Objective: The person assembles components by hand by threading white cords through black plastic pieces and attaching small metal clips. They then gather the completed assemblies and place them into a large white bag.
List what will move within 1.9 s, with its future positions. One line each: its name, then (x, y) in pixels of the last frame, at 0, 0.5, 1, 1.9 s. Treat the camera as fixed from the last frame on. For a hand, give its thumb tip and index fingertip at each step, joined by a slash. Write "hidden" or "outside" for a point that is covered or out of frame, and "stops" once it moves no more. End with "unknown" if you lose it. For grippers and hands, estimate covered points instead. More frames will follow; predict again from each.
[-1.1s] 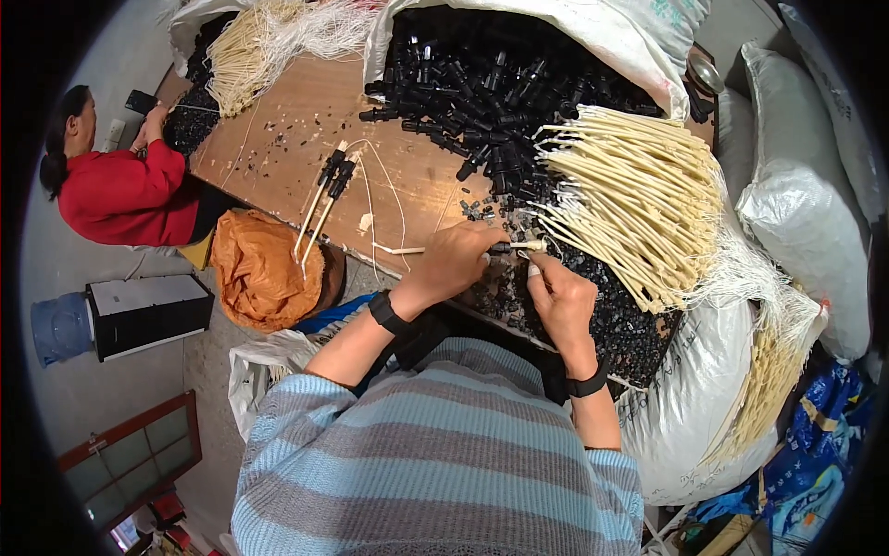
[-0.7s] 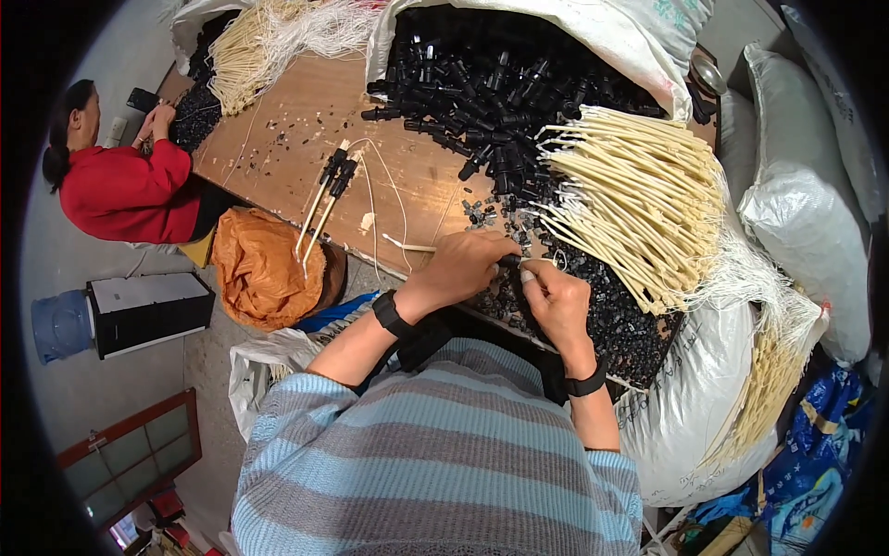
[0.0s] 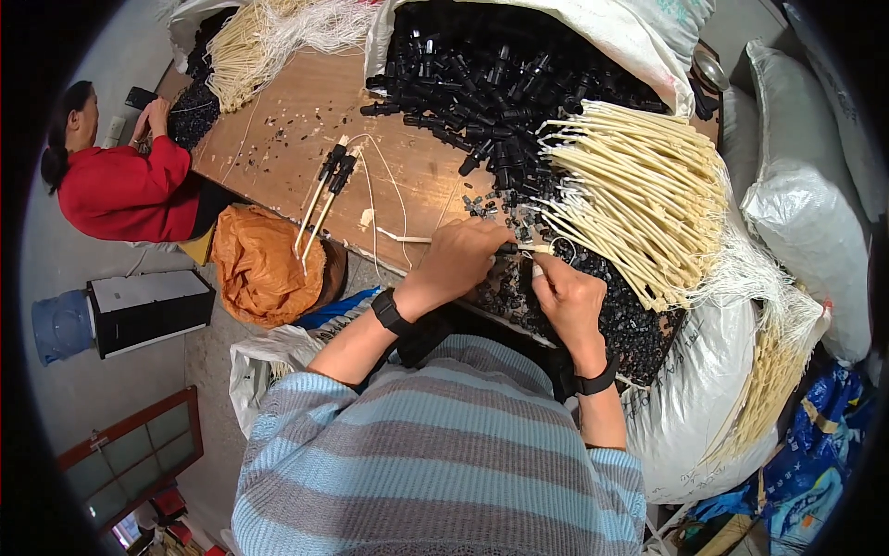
cream cord with black plastic piece: (506, 249) (506, 263) (513, 278) (532, 258)
left hand: (484, 252)/(507, 238) (497, 270)/(525, 253) (470, 218)/(484, 212) (521, 251)/(533, 240)
right hand: (539, 269)/(538, 258) (520, 272)/(521, 258) (532, 272)/(529, 266) (537, 254)/(540, 247)

